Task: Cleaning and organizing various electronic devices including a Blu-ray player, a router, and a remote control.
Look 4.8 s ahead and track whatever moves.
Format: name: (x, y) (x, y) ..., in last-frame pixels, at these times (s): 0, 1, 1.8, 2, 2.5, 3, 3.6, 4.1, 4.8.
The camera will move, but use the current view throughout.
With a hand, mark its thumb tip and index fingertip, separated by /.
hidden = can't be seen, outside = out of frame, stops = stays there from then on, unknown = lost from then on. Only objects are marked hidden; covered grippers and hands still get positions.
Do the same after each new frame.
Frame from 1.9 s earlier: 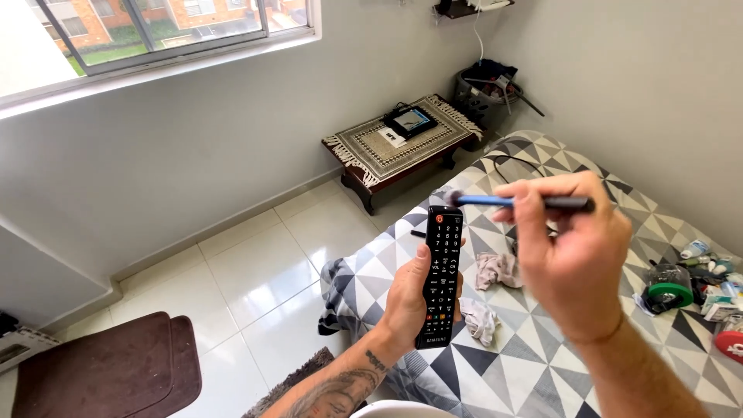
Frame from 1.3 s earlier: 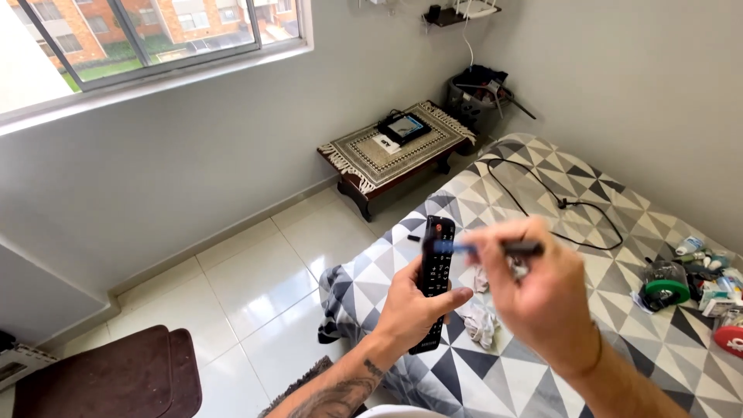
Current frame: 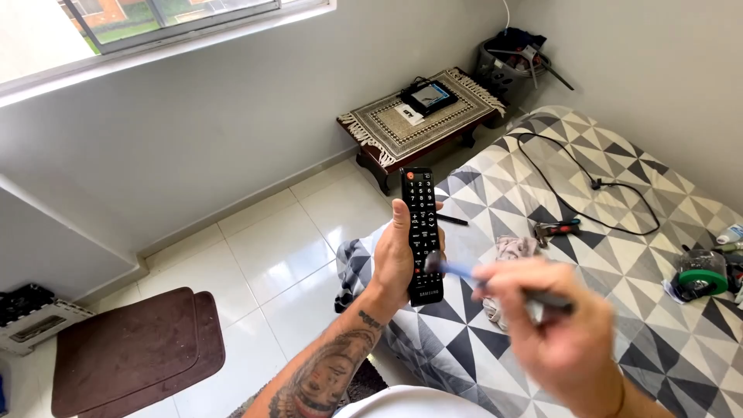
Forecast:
black Samsung remote control: (421, 236) (424, 252) (429, 263) (414, 252) (414, 255) (412, 264) (433, 273) (453, 297) (403, 226)
blue and black handled brush: (499, 283) (495, 260) (505, 247) (489, 274) (477, 285) (458, 304) (492, 301) (510, 330) (470, 254)
left hand: (393, 204)/(440, 206) (417, 212)/(445, 226) (424, 221)/(449, 223) (424, 224)/(430, 213) (409, 223)/(442, 208) (403, 219)/(449, 214) (429, 230)/(476, 232) (456, 268)/(469, 275) (397, 244)/(396, 224)
right hand: (491, 290)/(500, 282) (485, 261)/(491, 253) (494, 241)/(501, 233) (479, 273)/(492, 265) (469, 287)/(483, 281) (447, 309)/(459, 302) (488, 299)/(489, 297) (510, 330)/(509, 332) (394, 270)/(405, 241)

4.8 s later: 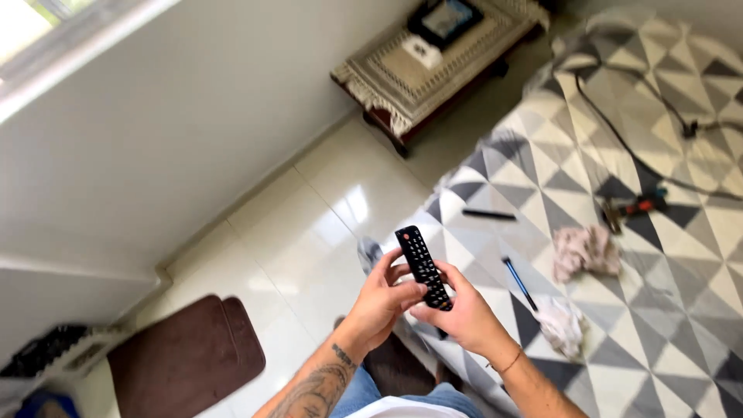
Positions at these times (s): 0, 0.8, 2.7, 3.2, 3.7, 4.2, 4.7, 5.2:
black Samsung remote control: (424, 268) (327, 21) (395, 78) (407, 84) (420, 76) (420, 76) (420, 76) hidden
left hand: (418, 290)/(412, 247) (305, 20)/outside unknown
right hand: (418, 315)/(427, 265) (339, 51)/(338, 24) (394, 90)/(396, 91) (408, 94)/(421, 102) (459, 61)/(468, 59) (539, 93)/(554, 97) (578, 114)/(593, 119) (623, 55)/(634, 67)

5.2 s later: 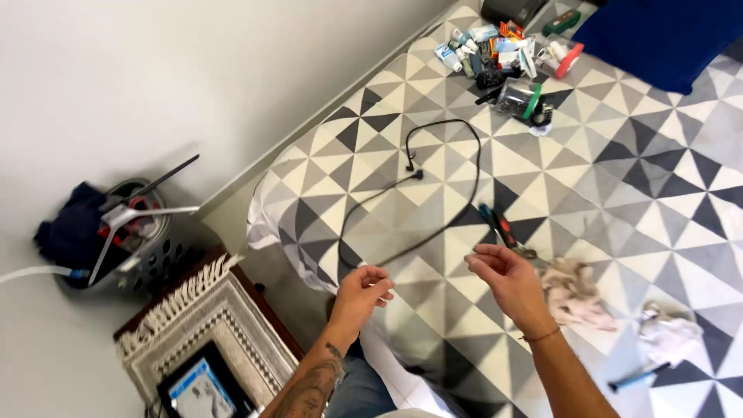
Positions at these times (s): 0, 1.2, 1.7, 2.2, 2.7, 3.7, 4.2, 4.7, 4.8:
dark gray portable speaker: (510, 9) (510, 9) (510, 9) (510, 9) (510, 9) (503, 34) (457, 22) (366, 66) (350, 64)
left hand: (391, 284)/(388, 279) (361, 87)/(366, 89) (377, 49)/(382, 52) (381, 45)/(386, 47) (423, 25)/(428, 29) (526, 10)/(516, 23) (475, 6)/(474, 17) (429, 99)/(426, 116) (421, 100)/(416, 117)
right hand: (469, 263)/(475, 246) (397, 81)/(411, 83) (404, 52)/(421, 59) (394, 33)/(406, 38) (448, 15)/(461, 33) (496, 35)/(492, 59) (445, 0)/(452, 34) outside/(319, 25) outside/(297, 23)

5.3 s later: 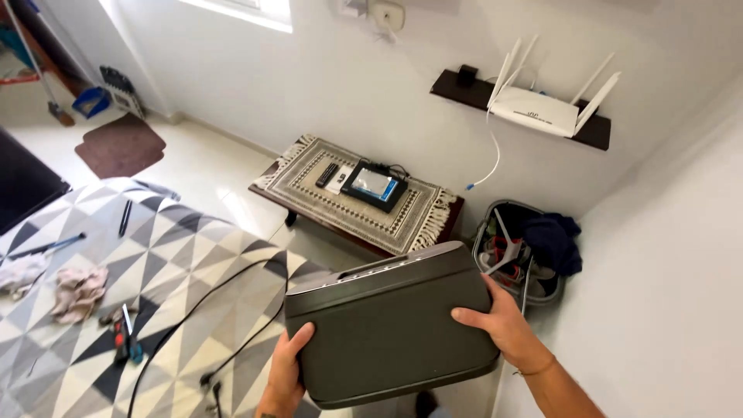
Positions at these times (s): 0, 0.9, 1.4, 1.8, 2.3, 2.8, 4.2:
dark gray portable speaker: (391, 325) (484, 90) (423, 22) (387, 6) (404, 57) (429, 47) (384, 78)
left hand: (307, 328)/(317, 315) (382, 119)/(394, 121) (346, 51)/(356, 52) (321, 30)/(333, 40) (339, 80)/(354, 91) (366, 64)/(381, 73) (316, 91)/(328, 107)
right hand: (457, 315)/(459, 275) (511, 144)/(523, 110) (453, 99)/(474, 70) (415, 79)/(437, 58) (421, 104)/(449, 84) (436, 96)/(472, 77) (402, 123)/(424, 99)

